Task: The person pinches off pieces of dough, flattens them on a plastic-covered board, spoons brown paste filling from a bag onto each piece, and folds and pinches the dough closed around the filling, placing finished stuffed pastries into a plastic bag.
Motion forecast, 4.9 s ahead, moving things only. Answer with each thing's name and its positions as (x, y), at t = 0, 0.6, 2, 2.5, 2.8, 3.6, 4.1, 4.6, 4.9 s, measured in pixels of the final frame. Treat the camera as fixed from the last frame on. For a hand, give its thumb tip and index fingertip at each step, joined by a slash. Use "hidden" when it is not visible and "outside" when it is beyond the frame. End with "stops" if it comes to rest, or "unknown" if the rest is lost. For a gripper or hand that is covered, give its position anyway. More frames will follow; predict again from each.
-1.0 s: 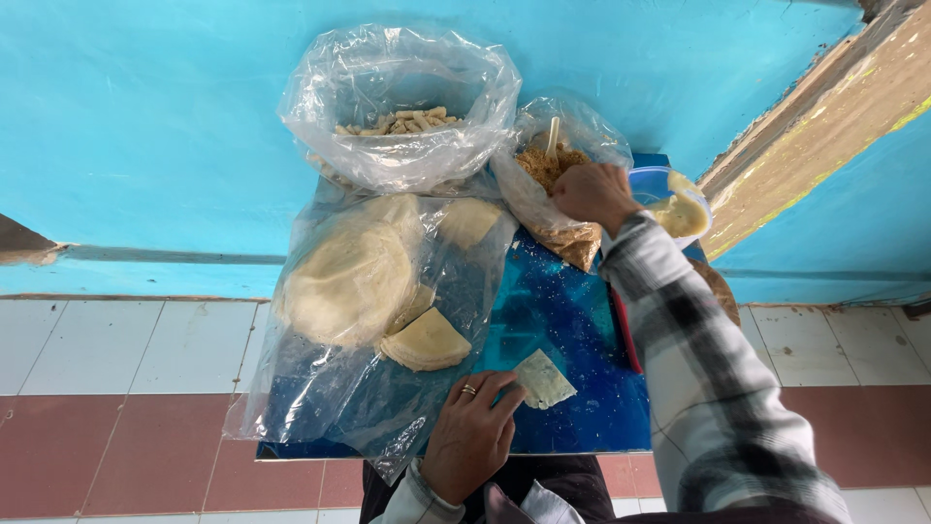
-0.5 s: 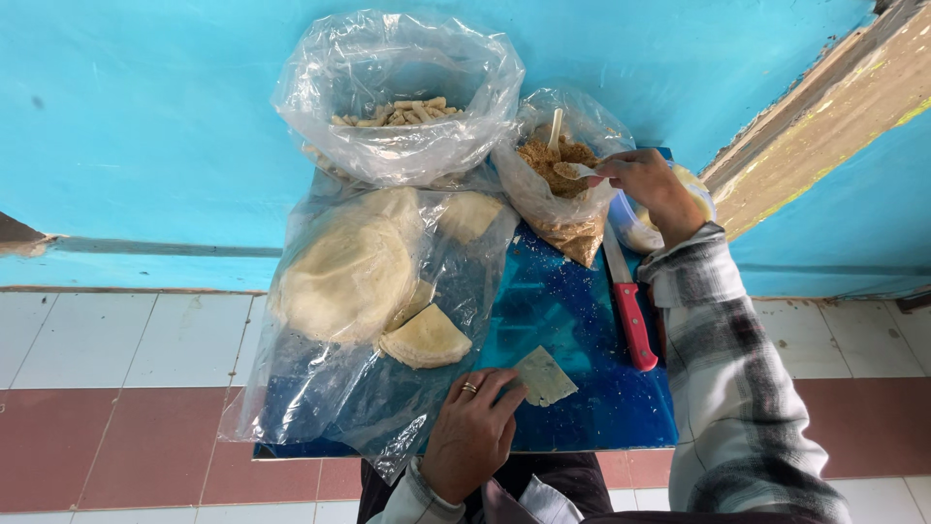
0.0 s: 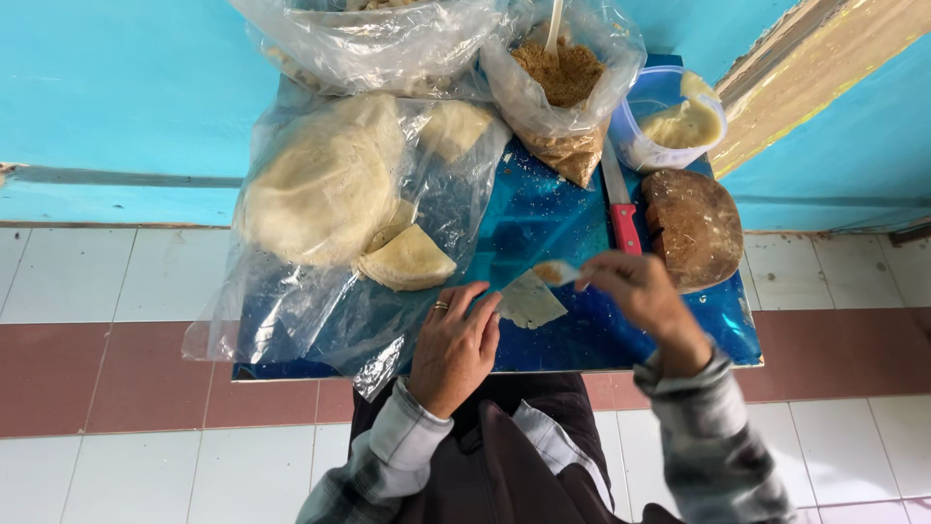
small clear plastic spoon: (561, 272) (554, 304) (551, 307) (614, 146) (566, 76) (583, 80) stops
left hand: (495, 319)/(495, 296) (530, 305)/(523, 297) (512, 307)/(515, 293) (510, 315)/(528, 298) (524, 313)/(528, 300) (511, 303)/(506, 299) (519, 319)/(524, 300) (516, 316)/(526, 311) (524, 309)/(529, 303)
right hand: (591, 272)/(582, 278) (568, 310)/(572, 306) (577, 314)/(577, 305) (631, 161)/(625, 156) (592, 80)/(594, 46) (557, 308)/(569, 300) (542, 324)/(551, 300) (542, 328)/(541, 310) (541, 311)/(546, 299)

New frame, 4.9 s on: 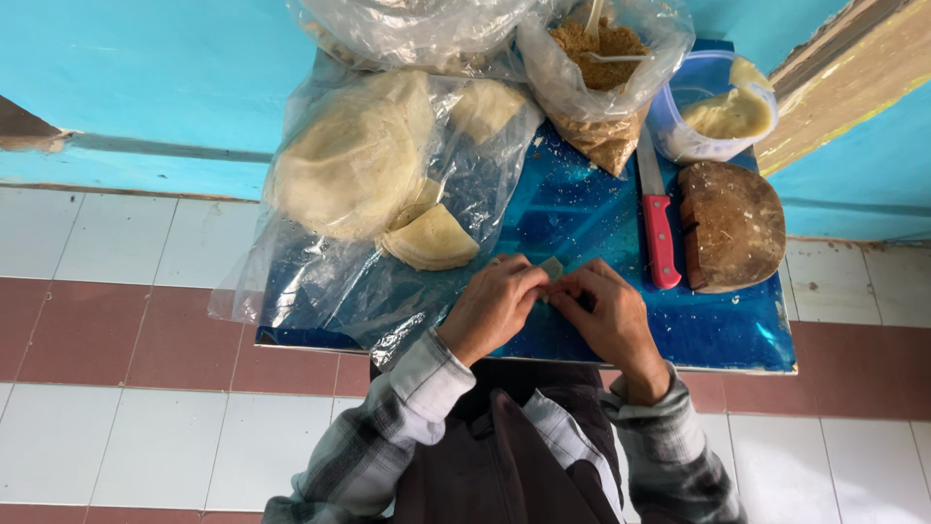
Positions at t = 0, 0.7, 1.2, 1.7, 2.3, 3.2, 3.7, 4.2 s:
thin pastry wrapper: (548, 277) (550, 277) (556, 276) (555, 272) (555, 265) (556, 265) (542, 245) hidden
left hand: (537, 292)/(542, 286) (543, 302)/(544, 286) (546, 291)/(545, 290) (541, 283)/(540, 282) (539, 279)/(547, 273) (536, 277)/(547, 263) (516, 258)/(524, 233) (485, 311)/(495, 290)
right hand: (554, 296)/(560, 283) (554, 289)/(558, 278) (562, 300)/(561, 288) (564, 283)/(569, 276) (562, 277)/(568, 268) (571, 275)/(563, 255) (551, 248)/(555, 232) outside

